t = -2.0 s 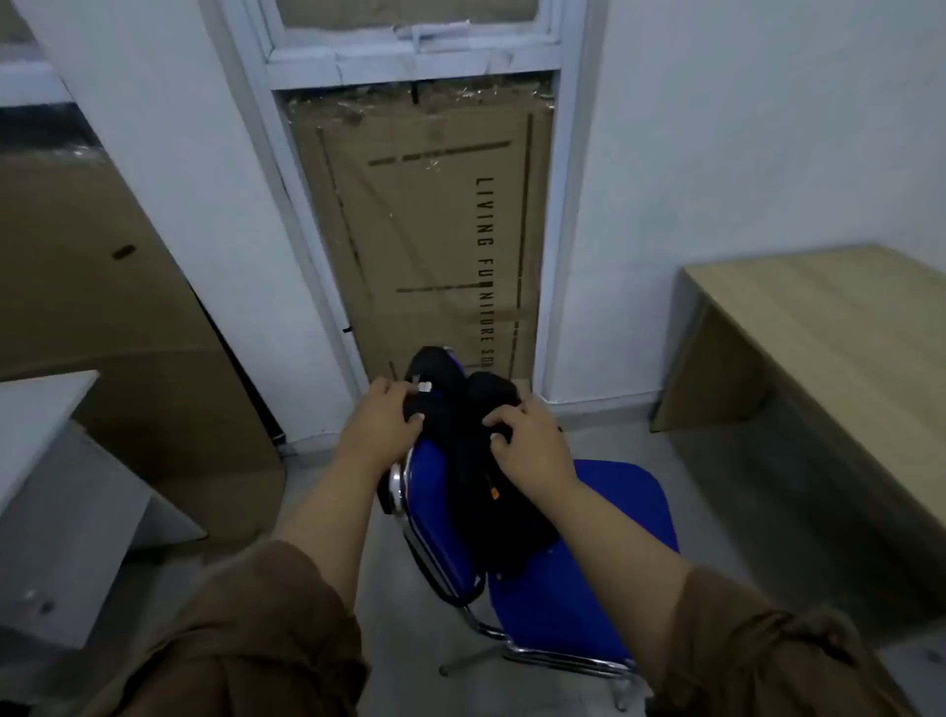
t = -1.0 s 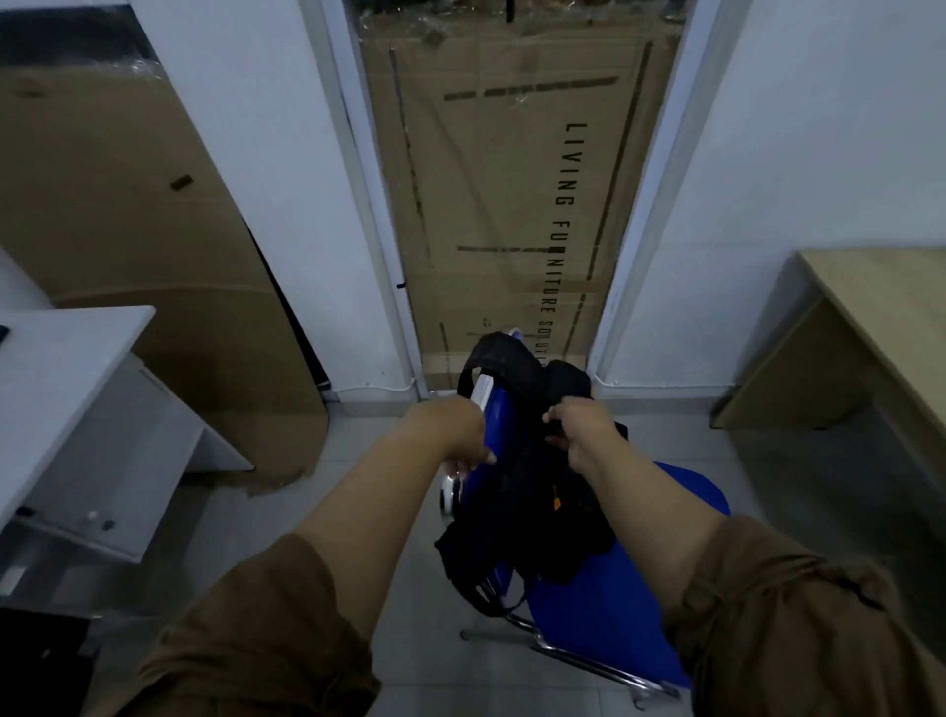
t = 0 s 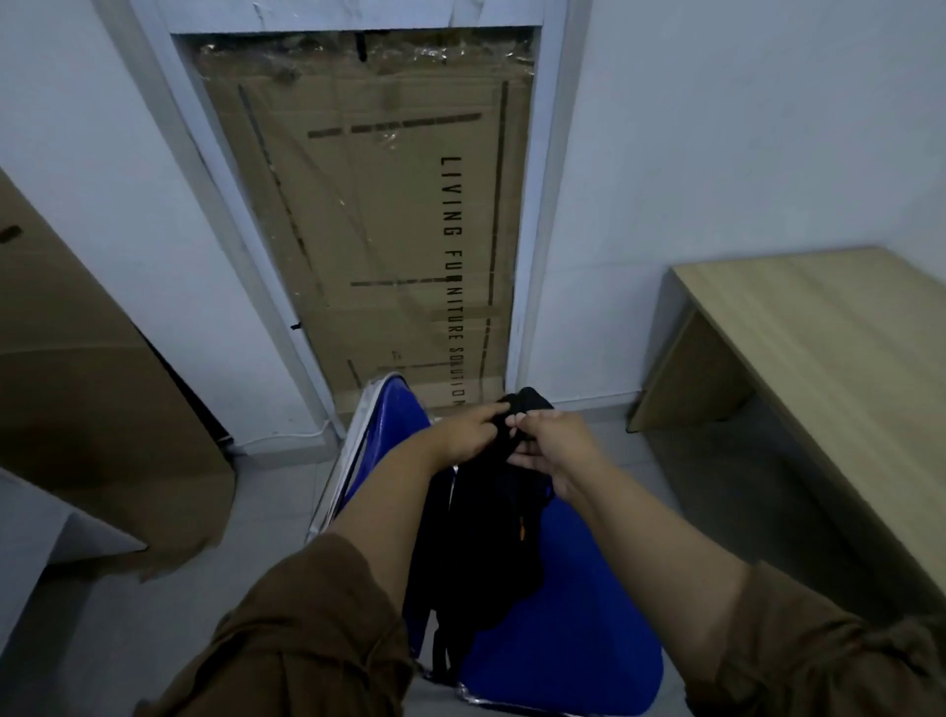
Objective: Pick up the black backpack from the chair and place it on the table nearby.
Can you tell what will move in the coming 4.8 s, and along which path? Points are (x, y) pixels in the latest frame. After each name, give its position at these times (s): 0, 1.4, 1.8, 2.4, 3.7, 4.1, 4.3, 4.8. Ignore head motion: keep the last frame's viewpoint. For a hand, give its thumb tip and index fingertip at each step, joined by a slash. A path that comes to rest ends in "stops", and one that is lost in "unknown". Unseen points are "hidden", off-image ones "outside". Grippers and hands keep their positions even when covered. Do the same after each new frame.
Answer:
black backpack: (485, 525) (864, 598) outside outside outside outside outside outside
left hand: (493, 432)/(511, 405) outside outside outside outside outside outside outside
right hand: (510, 421)/(508, 421) outside unknown

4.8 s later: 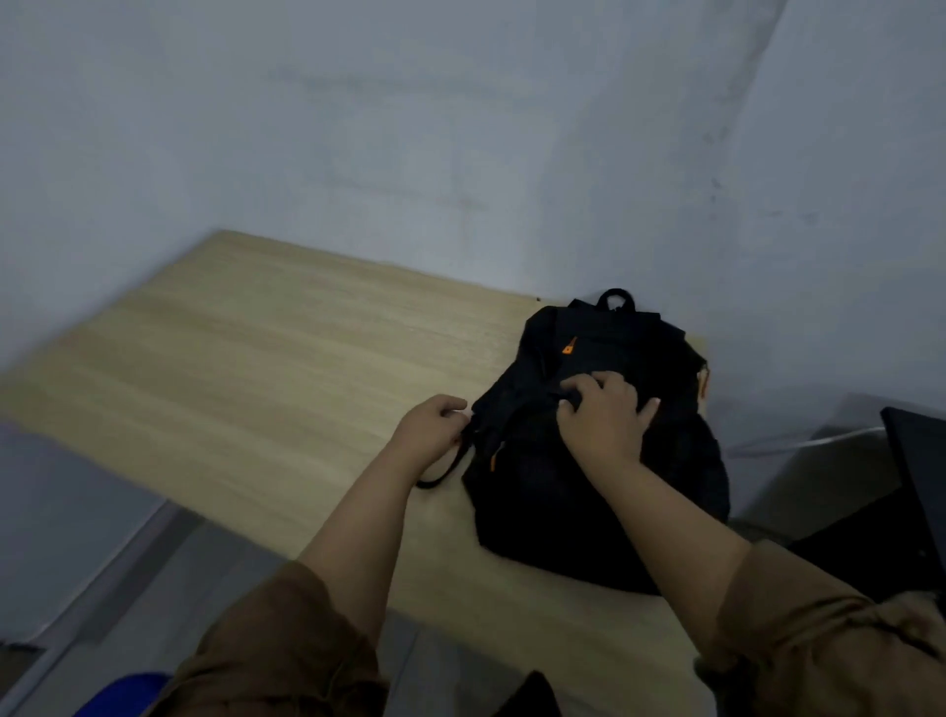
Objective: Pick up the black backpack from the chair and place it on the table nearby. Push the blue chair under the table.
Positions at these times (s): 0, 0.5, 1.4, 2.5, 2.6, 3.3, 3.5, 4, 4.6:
black backpack: (591, 451) (571, 407) stops
blue chair with chrome frame: (121, 698) (121, 698) outside outside outside (193, 673) (223, 637) (212, 626) (222, 608)
left hand: (468, 417)/(466, 411) (144, 710)/(177, 678) unknown
right hand: (565, 402)/(564, 388) (236, 705)/(226, 687) unknown

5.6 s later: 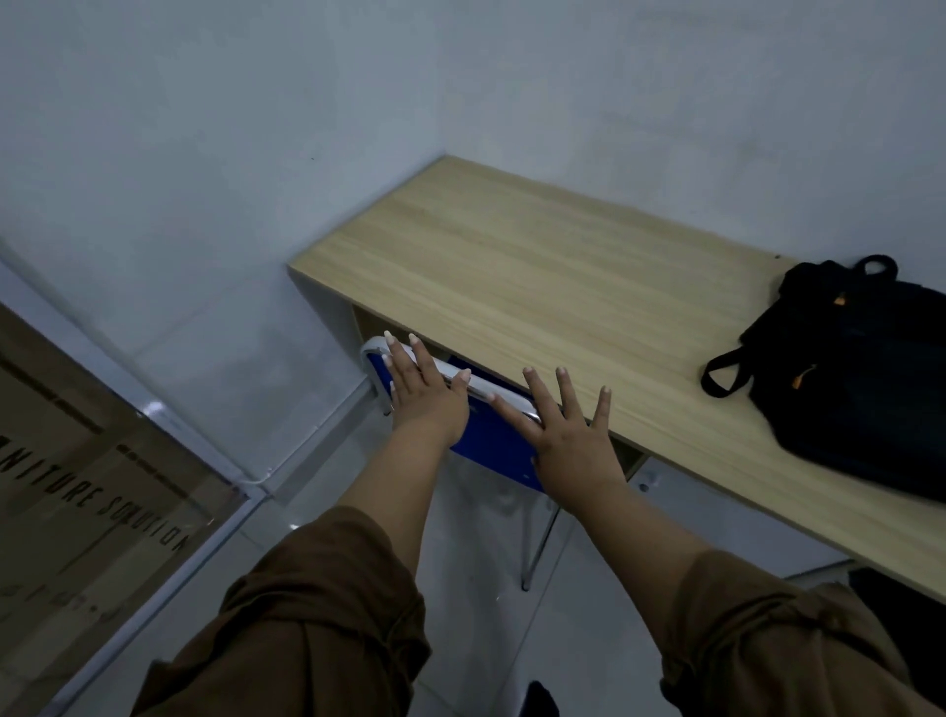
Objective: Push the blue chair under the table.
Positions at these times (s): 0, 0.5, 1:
blue chair with chrome frame: (485, 436) (494, 409) (503, 417)
left hand: (464, 368)/(409, 340) (475, 343)/(423, 315) (497, 362)/(481, 353)
right hand: (547, 452)/(499, 388) (554, 422)/(507, 361) (586, 442)/(579, 373)

